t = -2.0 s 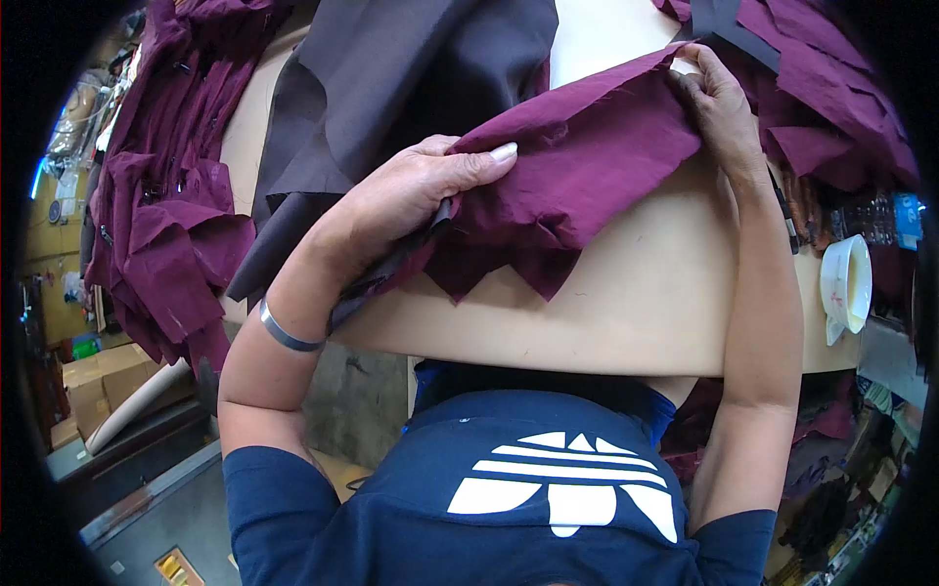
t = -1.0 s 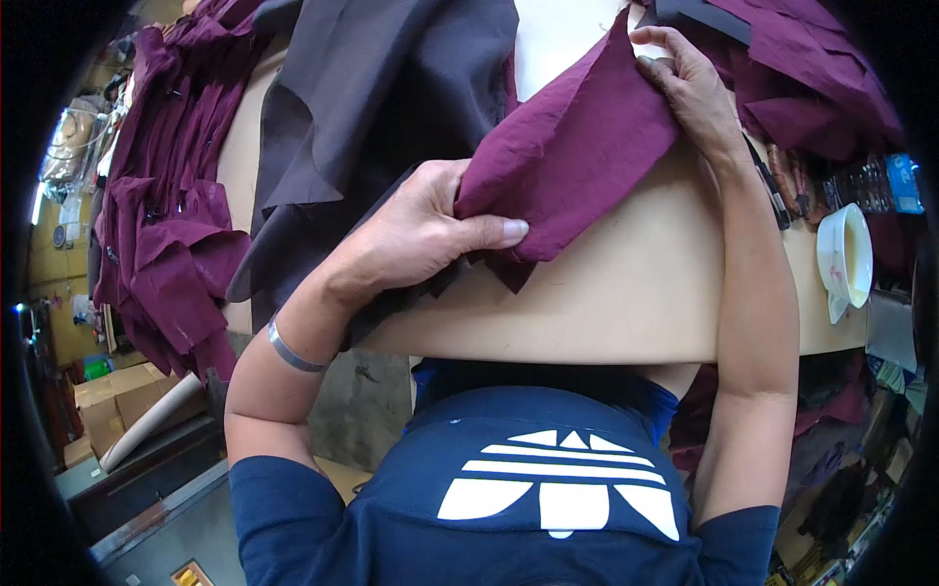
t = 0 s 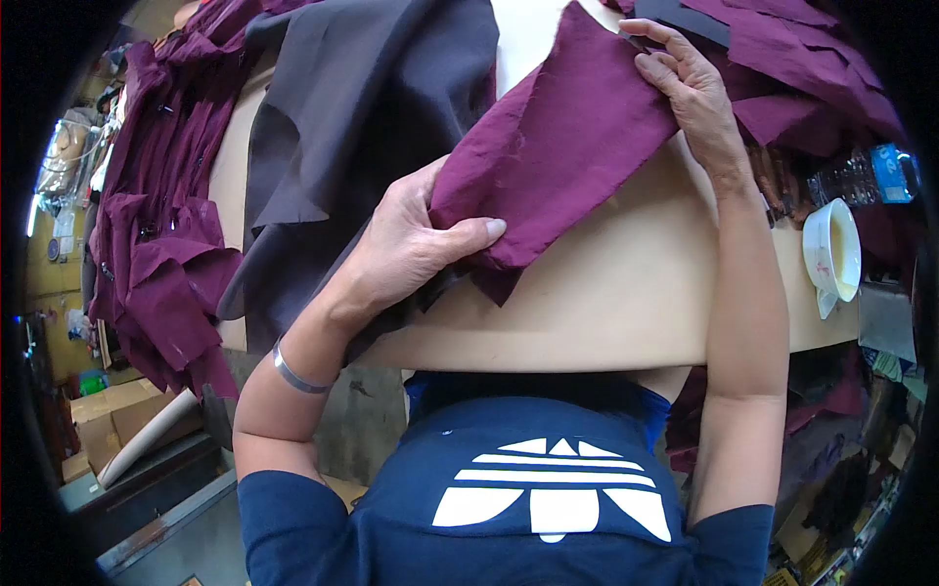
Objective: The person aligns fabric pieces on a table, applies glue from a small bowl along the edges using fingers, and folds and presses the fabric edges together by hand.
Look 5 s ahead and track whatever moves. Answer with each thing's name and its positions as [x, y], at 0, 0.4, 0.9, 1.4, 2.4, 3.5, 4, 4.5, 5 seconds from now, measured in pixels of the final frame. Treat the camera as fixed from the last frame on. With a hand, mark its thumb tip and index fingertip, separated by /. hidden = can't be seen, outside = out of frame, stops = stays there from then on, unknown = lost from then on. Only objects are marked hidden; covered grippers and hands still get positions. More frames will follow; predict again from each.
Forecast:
maroon fabric panel with dark lining: [448, 154] [443, 140] [417, 163] [441, 166] [502, 132] [500, 172] [479, 149] [355, 283] hidden
left hand: [508, 224]/[507, 167] [503, 220]/[503, 201] [482, 247]/[522, 223] [476, 246]/[522, 225] outside [408, 58]/[403, 23] [422, 78]/[454, 35] [202, 291]/[223, 213] unknown
right hand: [633, 56]/[618, 25] [644, 49]/[639, 14] [735, 160]/[701, 125] [570, 354]/[611, 254] [790, 287]/[794, 231] [635, 259]/[645, 170] [661, 271]/[642, 202] [818, 254]/[795, 191] unknown

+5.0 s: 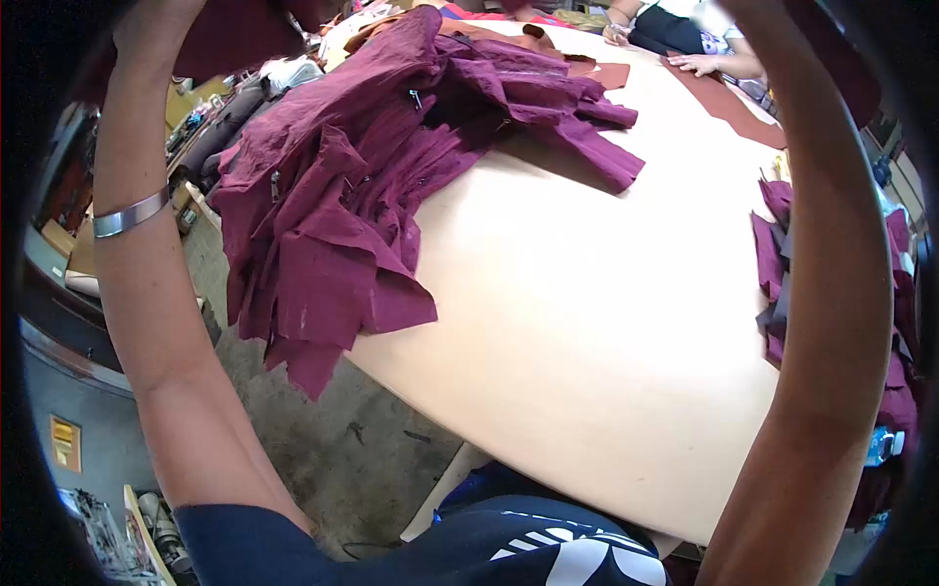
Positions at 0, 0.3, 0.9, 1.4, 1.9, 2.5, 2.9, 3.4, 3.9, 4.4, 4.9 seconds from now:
maroon fabric panel with dark lining: [242, 29] [366, 81] [370, 111] [500, 84] [500, 84] [500, 84] [500, 84] [500, 84] [500, 84] hidden hidden
maroon fabric panel with dark lining: hidden hidden hidden hidden hidden [870, 287] [885, 276] [874, 271] [742, 325] [651, 360] [657, 346]
right hand: outside [539, 198]/[516, 174] [581, 351]/[575, 313] [625, 385]/[626, 354] [659, 365]/[661, 339] [906, 321]/[911, 302] unknown

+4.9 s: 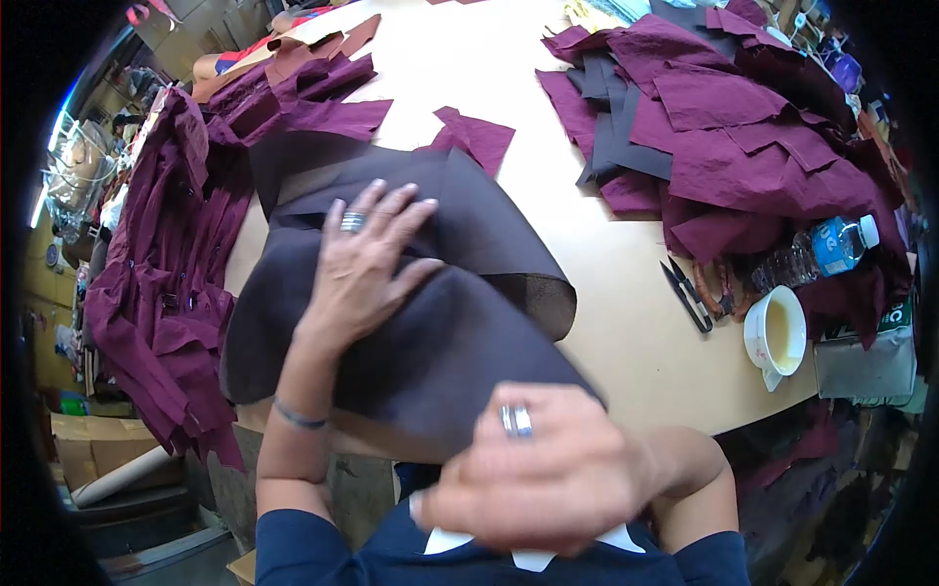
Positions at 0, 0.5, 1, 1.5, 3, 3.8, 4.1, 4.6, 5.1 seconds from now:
maroon fabric panel with dark lining: [411, 286] [417, 296] [408, 295] [389, 291] [378, 268] [374, 367] [347, 397] [382, 397] [374, 373]
left hand: [423, 255]/[425, 207] [435, 268]/[429, 234] [418, 253]/[419, 230] [413, 244]/[412, 227] [382, 288]/[386, 292] [356, 346]/[355, 356] [223, 368]/[228, 368] [382, 326]/[376, 287] [316, 364]/[325, 314]
right hand: [462, 524]/[426, 500] [456, 569]/[438, 565] [502, 313]/[480, 258] [519, 291]/[493, 247] [487, 310]/[475, 253] [474, 248]/[471, 193] [503, 252]/[500, 230] [481, 280]/[472, 260] [573, 242]/[560, 216]

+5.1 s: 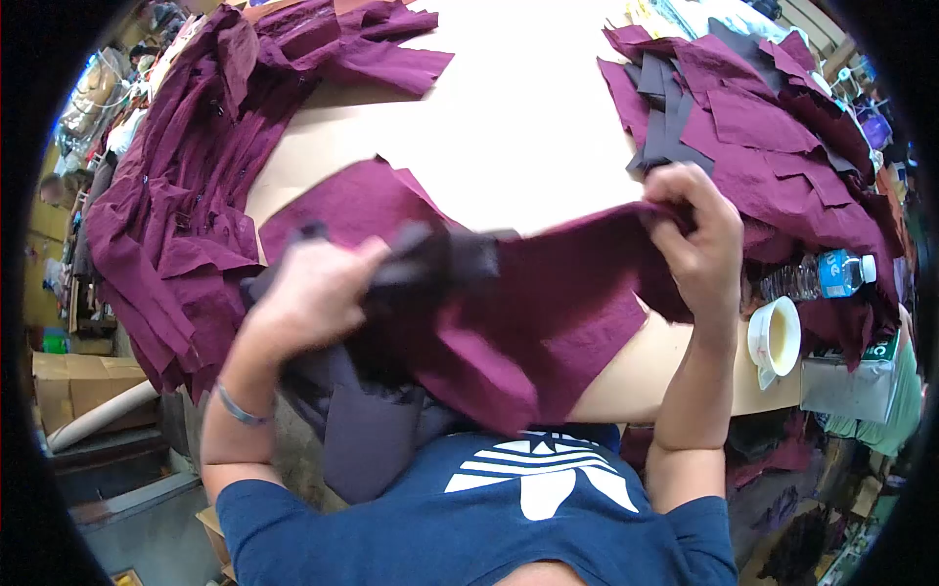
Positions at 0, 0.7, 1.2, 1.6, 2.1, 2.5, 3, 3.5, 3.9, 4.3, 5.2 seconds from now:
maroon fabric panel with dark lining: [440, 308] [369, 229] [386, 220] [393, 232] [382, 241] [417, 245] [447, 235] [446, 242] [447, 244] [454, 244] [455, 243]
left hand: [357, 297]/[375, 246] [387, 325]/[407, 291] [493, 290]/[531, 265] [506, 302]/[513, 290] [534, 318]/[567, 297] [522, 307]/[560, 299] [524, 306]/[572, 294] [514, 297]/[559, 288] [520, 301]/[566, 291] [524, 301]/[570, 292] [498, 274]/[506, 282]
right hand: [655, 215]/[652, 191] [635, 269]/[617, 252] [653, 290]/[651, 270] [632, 285]/[651, 253] [637, 276]/[649, 238] [671, 286]/[688, 249] [756, 366]/[782, 339] [765, 371]/[790, 353] [669, 356]/[666, 332] [688, 324]/[685, 287] [680, 329]/[674, 283]

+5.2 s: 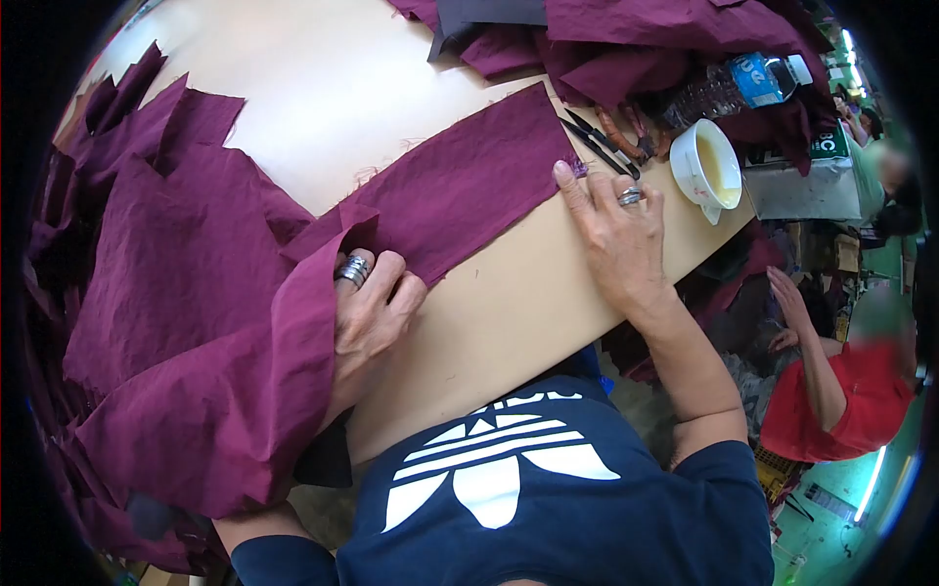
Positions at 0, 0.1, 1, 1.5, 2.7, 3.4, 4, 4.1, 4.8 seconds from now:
maroon fabric panel with dark lining: [264, 308] [264, 309] [266, 305] [257, 306] [253, 297] [246, 310] [246, 310] [246, 310] [256, 263]
left hand: [344, 285]/[356, 288] [342, 288]/[352, 285] [379, 315]/[392, 310] [388, 308]/[398, 296] [384, 344]/[400, 299] unknown
right hand: [592, 215]/[558, 166] [572, 233]/[542, 184] [563, 245]/[507, 224] [687, 187]/[711, 147] [706, 225]/[730, 215] [712, 192]/[717, 173] [694, 166]/[694, 151] [689, 169]/[687, 151] [591, 238]/[576, 206]

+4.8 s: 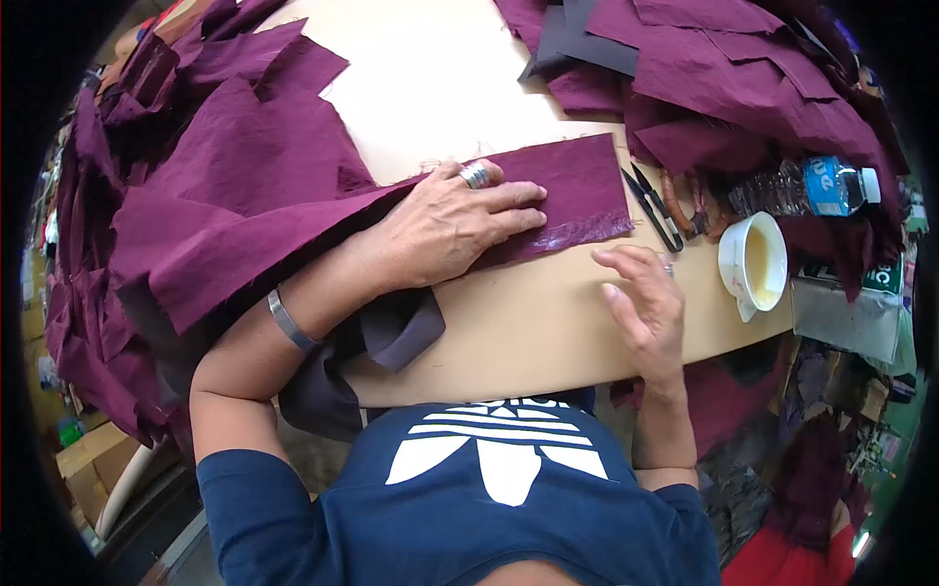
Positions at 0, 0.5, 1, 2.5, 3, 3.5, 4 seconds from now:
maroon fabric panel with dark lining: [315, 205] [324, 229] [311, 224] [328, 219] [317, 223] stops
left hand: [497, 238]/[535, 213] [438, 258]/[436, 254] [422, 288]/[432, 235] [423, 280]/[409, 259] [421, 280]/[412, 256] [410, 280]/[406, 260] [409, 276]/[403, 260]
right hand: [607, 290]/[602, 255] [545, 297]/[527, 245] [512, 299]/[482, 255] [743, 308]/[761, 296] [500, 296]/[470, 249] [472, 287]/[441, 258] [465, 292]/[438, 266]

